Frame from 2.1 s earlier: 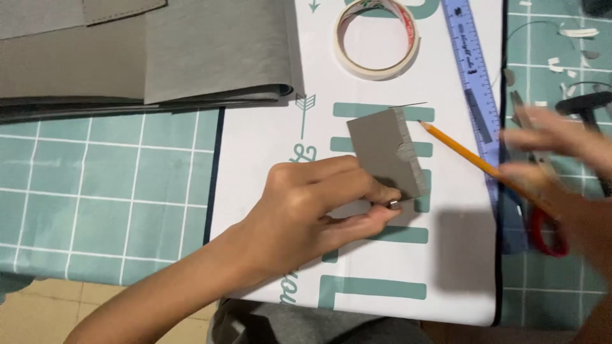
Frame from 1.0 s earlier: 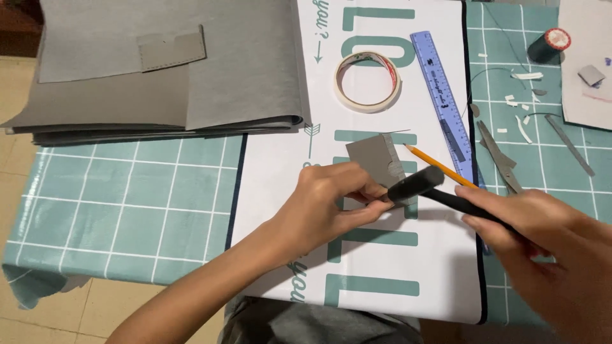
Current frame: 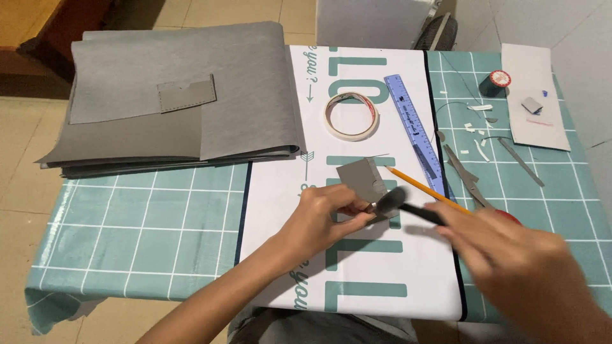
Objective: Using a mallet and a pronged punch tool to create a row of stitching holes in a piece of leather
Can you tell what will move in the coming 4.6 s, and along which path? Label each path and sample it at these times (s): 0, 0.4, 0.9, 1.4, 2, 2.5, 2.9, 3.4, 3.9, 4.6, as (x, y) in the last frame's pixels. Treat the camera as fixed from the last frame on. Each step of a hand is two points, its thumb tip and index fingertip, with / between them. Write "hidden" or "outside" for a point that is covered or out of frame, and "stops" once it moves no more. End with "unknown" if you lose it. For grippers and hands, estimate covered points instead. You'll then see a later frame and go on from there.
black mallet: (427, 214) (420, 207) (412, 207) (409, 205) (418, 201) (425, 205) (406, 208) (405, 203) (401, 206) (432, 210)
left hand: (372, 216)/(363, 214) (371, 218)/(360, 215) (372, 217)/(358, 216) (373, 217)/(360, 214) (373, 216)/(359, 215) (372, 215)/(361, 215) (370, 214)/(355, 215) (373, 213)/(370, 206) (369, 218)/(351, 217) (369, 220)/(365, 213)
right hand: (451, 227)/(446, 211) (450, 224)/(448, 197) (442, 220)/(440, 206) (439, 221)/(434, 203) (453, 213)/(439, 198) (434, 220)/(426, 190) (384, 213)/(381, 205) (387, 208)/(378, 205) (384, 209)/(384, 211) (400, 218)/(387, 194)

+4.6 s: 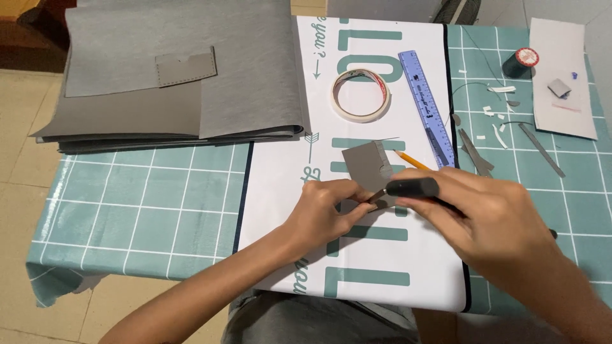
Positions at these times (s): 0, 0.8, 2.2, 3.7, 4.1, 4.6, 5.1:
black mallet: (446, 201) (453, 186) (459, 190) (508, 171) (495, 174) (478, 179) (470, 179)
right hand: (407, 208)/(394, 181) (410, 190)/(403, 177) (414, 194)/(409, 184) (392, 195)/(395, 192) (390, 190)/(393, 186) (403, 184)/(409, 189) (457, 179)/(464, 196)

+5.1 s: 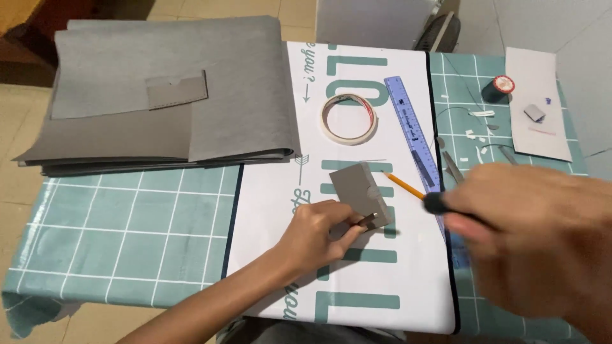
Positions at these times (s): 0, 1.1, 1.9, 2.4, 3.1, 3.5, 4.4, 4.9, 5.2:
black mallet: (464, 210) (542, 203) (493, 179) stops
metal pronged punch: (367, 220) (373, 217) (364, 218) (374, 215) (386, 212) (381, 214) (437, 175) (455, 186) (386, 201)
small gray leather piece with notch: (361, 194) (361, 194) (361, 194) (361, 194) (361, 194) (361, 194) (395, 194) (379, 173) (369, 180)
left hand: (364, 227)/(359, 224) (369, 226)/(362, 222) (363, 222)/(352, 228) (354, 230)/(355, 202) (352, 252)/(351, 224) (355, 254)/(357, 222) (345, 235)/(343, 226) (344, 232)/(344, 225) (349, 238)/(351, 216)
right hand: (452, 209)/(458, 223) (520, 177)/(523, 166) (356, 223)/(358, 218) (360, 225)/(364, 218) (366, 226)/(366, 216) (364, 228)/(366, 219) (444, 170)/(433, 168) (418, 194)/(428, 189) (368, 215)/(372, 206)

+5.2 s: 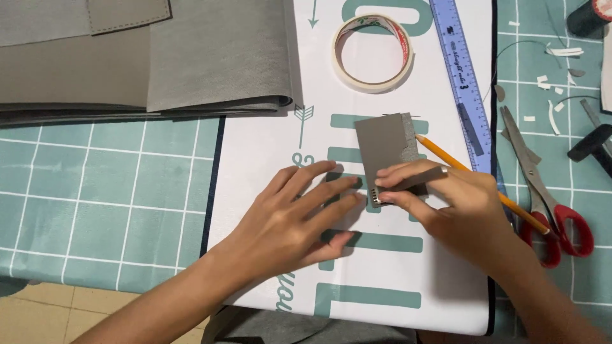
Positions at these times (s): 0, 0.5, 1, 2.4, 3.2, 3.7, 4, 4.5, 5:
metal pronged punch: (409, 183) (413, 194) (450, 171) (513, 136) (441, 178) (428, 177) (426, 190) (404, 204) (405, 209)
small gray leather piece with notch: (390, 156) (369, 173) (387, 224) (358, 198) (356, 178) (376, 181) (383, 182) stops
left hand: (354, 229)/(358, 202) (330, 196)/(344, 171) (355, 223)/(355, 200) (349, 201)/(349, 209) (312, 167)/(324, 179) (328, 207)/(348, 191) (326, 215)/(354, 193) (341, 225)/(351, 224) (340, 223)/(350, 223)
right hand: (382, 199)/(389, 188) (384, 215)/(383, 204) (449, 171)/(436, 163) (500, 138)/(500, 132) (411, 178)/(415, 170) (398, 185)/(402, 175) (390, 200)/(392, 186) (378, 213)/(375, 203) (380, 216)/(381, 206)

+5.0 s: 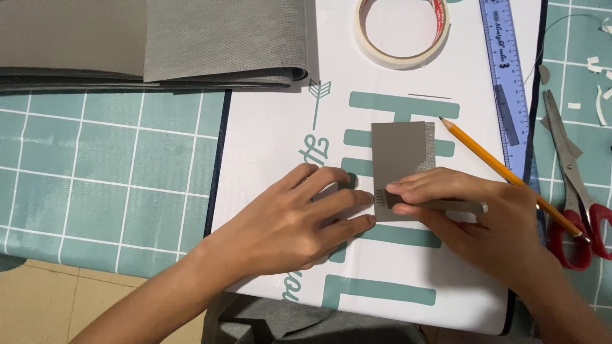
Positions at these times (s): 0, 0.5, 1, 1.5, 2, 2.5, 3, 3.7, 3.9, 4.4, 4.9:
left hand: (355, 215)/(367, 216) (355, 214)/(370, 214) (355, 215)/(369, 214) (357, 217)/(369, 215) (353, 216)/(368, 214) (353, 218)/(368, 214) (354, 217)/(368, 213) (353, 227)/(370, 213) (350, 229)/(372, 211) (350, 233)/(371, 212) (349, 234)/(370, 212)
right hand: (400, 210)/(403, 199) (399, 209)/(406, 201) (400, 210)/(408, 201) (398, 211)/(403, 204) (399, 212)/(410, 199) (399, 210)/(408, 200) (397, 209)/(409, 192) (396, 209)/(393, 192) (396, 213)/(393, 201) stops

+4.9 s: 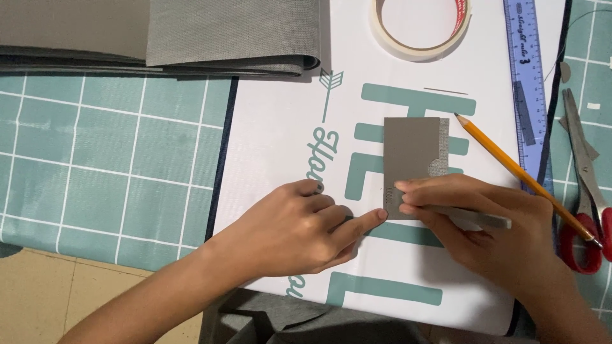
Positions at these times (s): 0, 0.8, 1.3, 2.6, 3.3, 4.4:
metal pronged punch: (447, 211) (446, 216) (447, 211) (435, 207) (439, 211) (430, 202)
left hand: (357, 232)/(380, 209) (357, 230)/(382, 208) (358, 232)/(380, 210) (363, 230)/(372, 218) (361, 234)/(383, 210) (430, 218)/(441, 196)
right hand: (410, 206)/(408, 200) (411, 211)/(406, 201) (407, 205)/(406, 198) (404, 204)/(400, 200) (409, 199)/(400, 203) (477, 198)/(495, 147)

